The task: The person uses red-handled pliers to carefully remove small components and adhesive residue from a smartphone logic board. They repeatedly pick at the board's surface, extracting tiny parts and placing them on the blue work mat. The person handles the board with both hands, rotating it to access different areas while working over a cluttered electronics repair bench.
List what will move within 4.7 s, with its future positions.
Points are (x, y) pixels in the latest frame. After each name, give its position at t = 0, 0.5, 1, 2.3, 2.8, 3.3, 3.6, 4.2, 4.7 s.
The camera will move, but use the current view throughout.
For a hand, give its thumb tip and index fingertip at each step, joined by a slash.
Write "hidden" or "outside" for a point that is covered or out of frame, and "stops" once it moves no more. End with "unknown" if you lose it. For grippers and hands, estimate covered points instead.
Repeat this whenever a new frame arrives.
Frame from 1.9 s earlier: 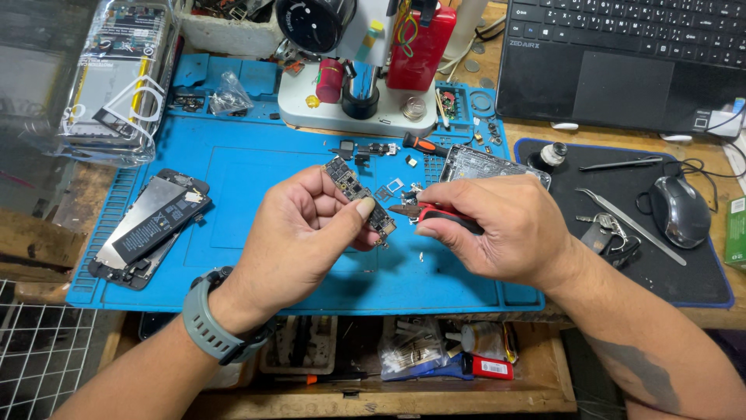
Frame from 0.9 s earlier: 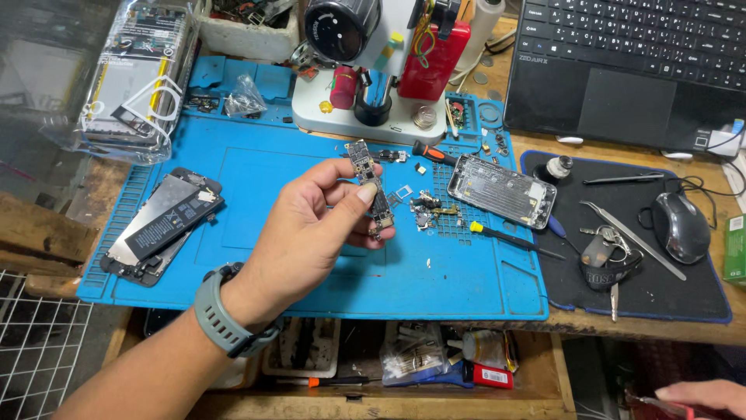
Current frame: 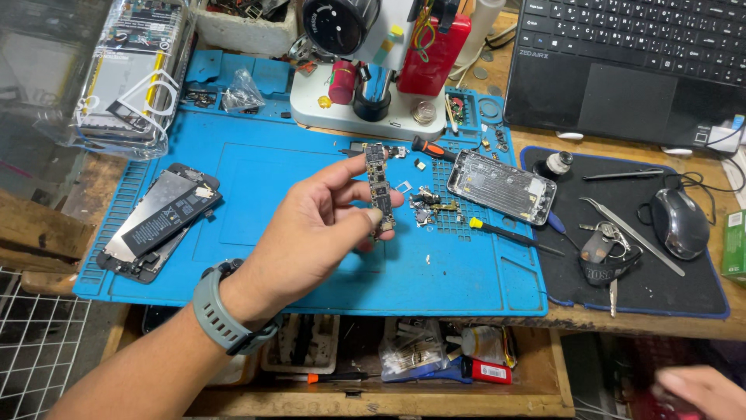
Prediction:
smartphone logic board: (379, 189) (394, 191) (409, 215) (389, 234) (387, 247) (383, 245) (381, 255) (388, 252) (388, 252)
red-handled pliers: (564, 336) (477, 275) (490, 273) stops
silver phone back housing: (501, 188) (501, 188) (501, 188) (501, 188) (501, 188) (498, 186) (507, 171) (404, 208) (316, 185)
left hand: (377, 214)/(384, 157) (394, 239)/(398, 175) (394, 246)/(387, 216) (361, 250)/(355, 227) (361, 264)/(359, 235) (361, 258)/(352, 239) (360, 267)/(352, 243) (372, 248)/(366, 173) (278, 211)/(276, 160)
right hand: (633, 391)/(628, 345) (470, 300)/(454, 261) (403, 242)/(413, 180) (462, 199)/(457, 174) (483, 214)/(482, 190) (499, 222)/(506, 168) (502, 208)/(508, 153) (415, 250)/(408, 187) (473, 208)/(476, 163)

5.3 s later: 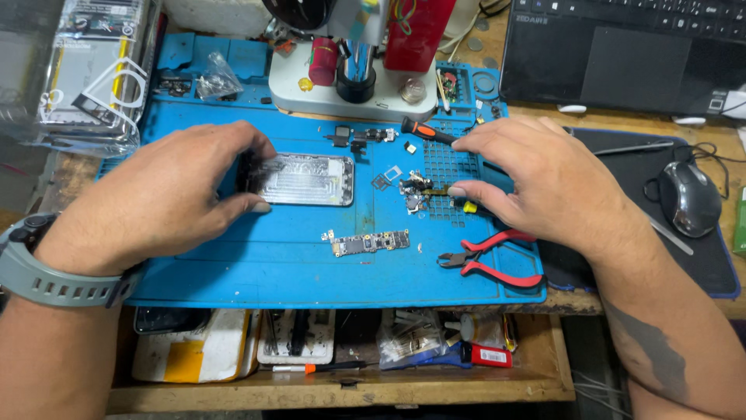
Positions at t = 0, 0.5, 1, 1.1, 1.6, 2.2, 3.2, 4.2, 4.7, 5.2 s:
left hand: (266, 208)/(263, 158) (323, 276)/(319, 227) (336, 269)/(329, 247) (337, 272)/(330, 250) (344, 275)/(340, 244) (344, 274)/(336, 243) (337, 275)/(327, 252) stops
right hand: (457, 194)/(462, 148) (426, 253)/(421, 221) (400, 265)/(397, 238) (403, 269)/(400, 240) (412, 264)/(409, 233) (416, 261)/(410, 226) (421, 262)/(410, 246) (469, 239)/(472, 232) (678, 348)/(682, 331) (695, 365)/(694, 356)

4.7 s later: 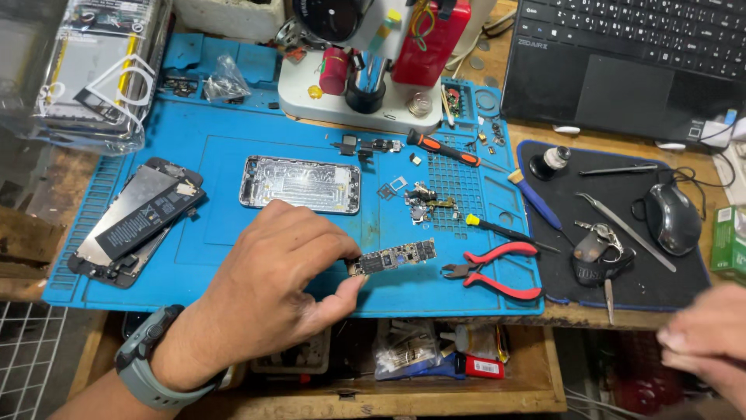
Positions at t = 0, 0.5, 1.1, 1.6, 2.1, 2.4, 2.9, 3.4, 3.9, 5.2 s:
smartphone logic board: (392, 258) (392, 260) (399, 265) (397, 266) (398, 270) (397, 270) (401, 269) (403, 272) (407, 284) (405, 283)
left hand: (358, 284)/(349, 257) (360, 286)/(351, 260) (364, 288)/(358, 267) (362, 283)/(354, 273) (363, 286)/(352, 274) (362, 285)/(353, 273) (364, 287)/(361, 264) (362, 281)/(371, 245) (382, 286)/(393, 262) (377, 284)/(383, 262)
right hand: (665, 358)/(669, 341) (674, 373)/(672, 364) (462, 282)/(461, 234) (433, 267)/(425, 247) (437, 272)/(426, 263) (438, 272)/(426, 262) (442, 276)/(427, 260) (435, 288)/(442, 273) (424, 302)/(430, 288) (428, 283)/(446, 282)

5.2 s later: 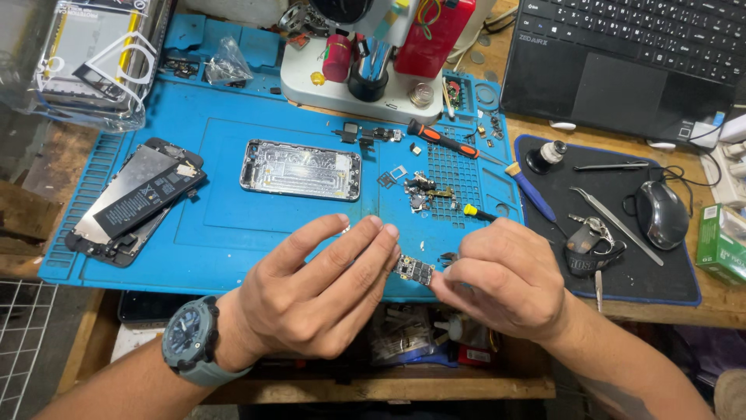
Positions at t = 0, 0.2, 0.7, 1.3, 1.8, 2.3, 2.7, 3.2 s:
smartphone logic board: (408, 268) (409, 268) (410, 270) (410, 271) (408, 267) (410, 267) (424, 260) (418, 252)
right hand: (428, 270)/(449, 268) (428, 273)/(449, 272) (432, 286)/(437, 270) (428, 279)/(443, 270) (428, 272)/(436, 267) (413, 285)/(428, 261) (442, 280)/(456, 263) (558, 185)/(560, 138)

